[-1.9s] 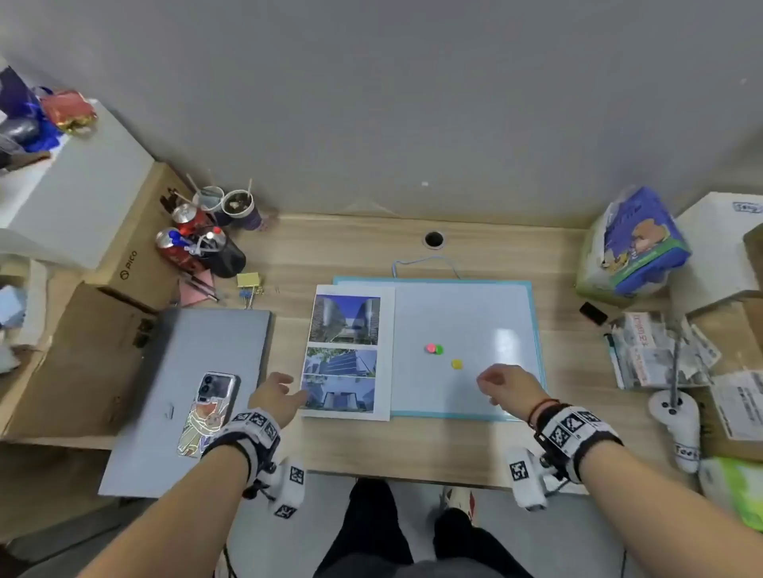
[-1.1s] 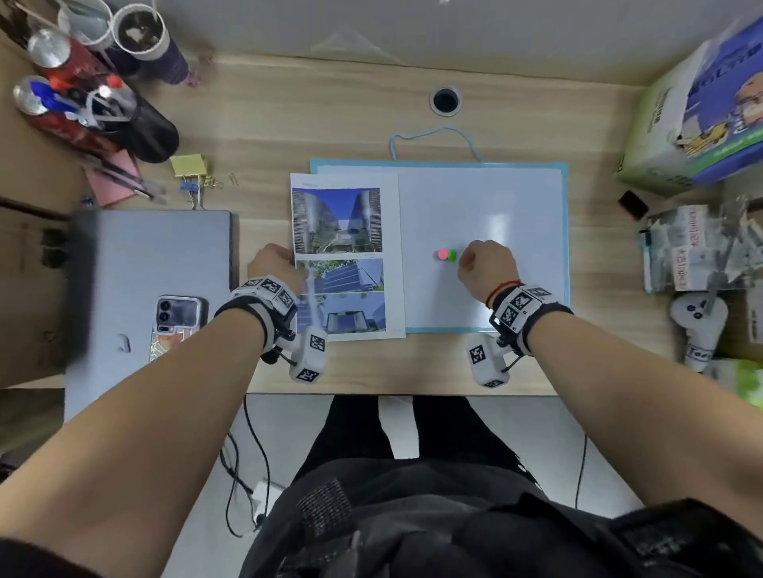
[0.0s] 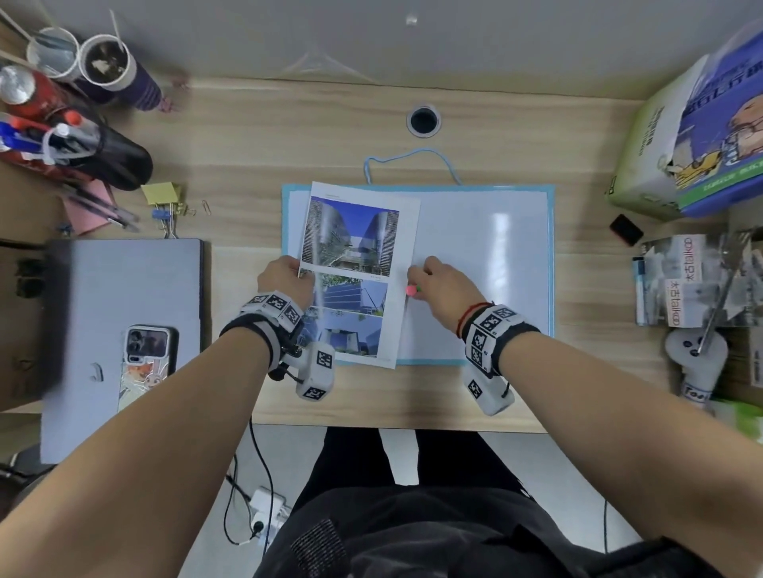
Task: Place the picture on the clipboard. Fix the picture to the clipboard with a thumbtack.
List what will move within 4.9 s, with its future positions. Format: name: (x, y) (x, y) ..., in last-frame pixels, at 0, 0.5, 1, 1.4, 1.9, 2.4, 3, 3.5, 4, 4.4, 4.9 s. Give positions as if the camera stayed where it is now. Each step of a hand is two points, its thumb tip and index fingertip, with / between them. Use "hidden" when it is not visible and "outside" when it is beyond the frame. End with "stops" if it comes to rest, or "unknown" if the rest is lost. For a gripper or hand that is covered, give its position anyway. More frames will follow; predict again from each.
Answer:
printed sheet with building photos: (354, 275) (341, 271) (351, 272) (362, 271) (368, 272) (371, 274) (401, 271) stops
green round magnet: (426, 286) (431, 283) (431, 283) (431, 283) (427, 289) (422, 285) (474, 253) (435, 247) (394, 241) (351, 202) (353, 191)
pink round magnet: (411, 290) (411, 290) (434, 265) hidden hidden hidden hidden hidden hidden hidden hidden
left hand: (308, 271)/(302, 268) (295, 271)/(284, 268) (307, 271)/(298, 269) (318, 269)/(310, 269) (329, 275)/(315, 271) (335, 280)/(316, 274) (372, 290)/(346, 268) (400, 271)/(386, 248) (401, 249)/(395, 241) (354, 206)/(350, 204) (355, 194)/(354, 192)
right hand: (427, 291)/(420, 285) (415, 285)/(424, 269) (440, 273)/(435, 271) (436, 269)/(446, 272) (430, 292)/(441, 288) (432, 295)/(426, 279) (469, 254)/(478, 252) (430, 253)/(433, 253) (402, 240)/(398, 247) (432, 229)/(430, 234) (432, 231)/(428, 235)

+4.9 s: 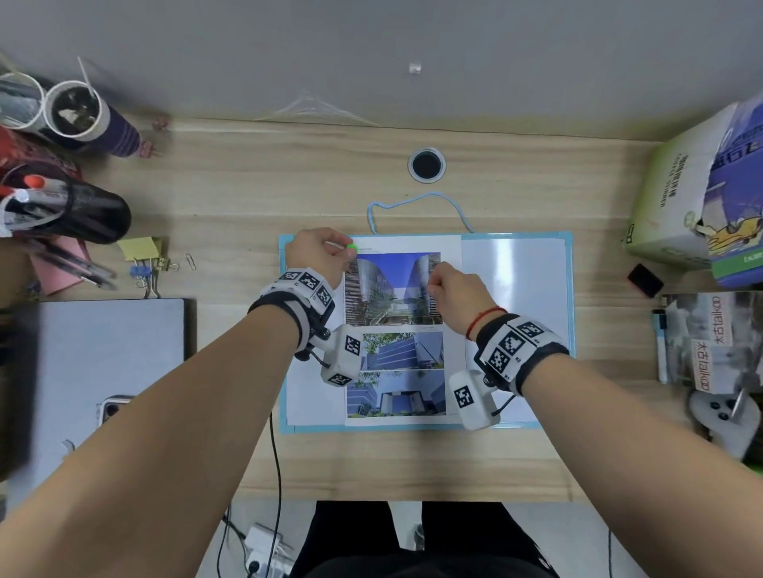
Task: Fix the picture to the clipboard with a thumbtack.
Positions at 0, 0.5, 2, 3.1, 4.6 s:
left hand: (353, 247)/(352, 244) (353, 242)/(336, 243) (426, 354)/(433, 279) (433, 333)/(419, 271) (357, 418)/(348, 415)
right hand: (438, 285)/(433, 288) (433, 284)/(435, 287) (453, 247)/(457, 245) (449, 259)/(448, 256) (438, 407)/(444, 406)

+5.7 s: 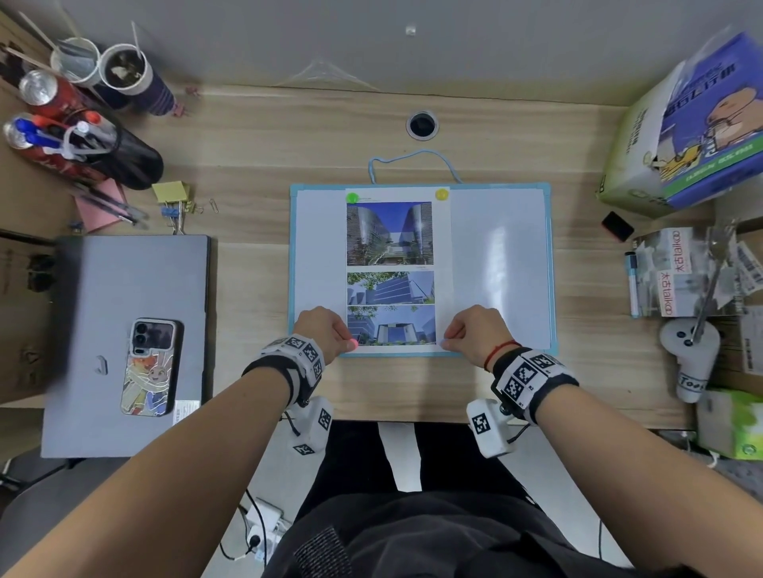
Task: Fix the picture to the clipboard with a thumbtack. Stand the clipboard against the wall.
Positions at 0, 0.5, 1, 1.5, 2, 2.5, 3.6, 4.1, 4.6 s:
printed sheet with building photos: (399, 269) (399, 269) (399, 269) (396, 266) (389, 213) (396, 100) (408, 55) (403, 75) (405, 43)
blue-framed whiteboard: (422, 268) (422, 268) (422, 268) (419, 267) (413, 213) (424, 97) (438, 49) (433, 71) (437, 37)
green round magnet: (353, 197) (353, 197) (353, 197) (350, 192) (338, 125) outside outside outside outside
yellow round magnet: (441, 194) (441, 194) (441, 194) (441, 191) (444, 122) outside outside outside outside
pink round magnet: (353, 344) (353, 344) (353, 343) (346, 338) (338, 291) (344, 169) (359, 108) (354, 136) (357, 93)
blue round magnet: hidden hidden (446, 343) (439, 342) (434, 295) (441, 173) (451, 113) (446, 142) (448, 96)
left hand: (358, 343)/(350, 340) (359, 341)/(345, 339) (318, 287)/(279, 276) (336, 267)/(286, 277) (322, 206)/(267, 213) (322, 99)/(259, 94) (338, 68)/(274, 43) (331, 81)/(259, 46) (331, 63)/(268, 28)
right hand: (442, 343)/(448, 341) (442, 339)/(456, 328) (508, 282)/(560, 255) (509, 288)/(560, 264) (512, 240)/(563, 209) (544, 117)/(583, 94) (554, 71)/(598, 36) (541, 91)/(592, 61) (555, 58)/(619, 21)

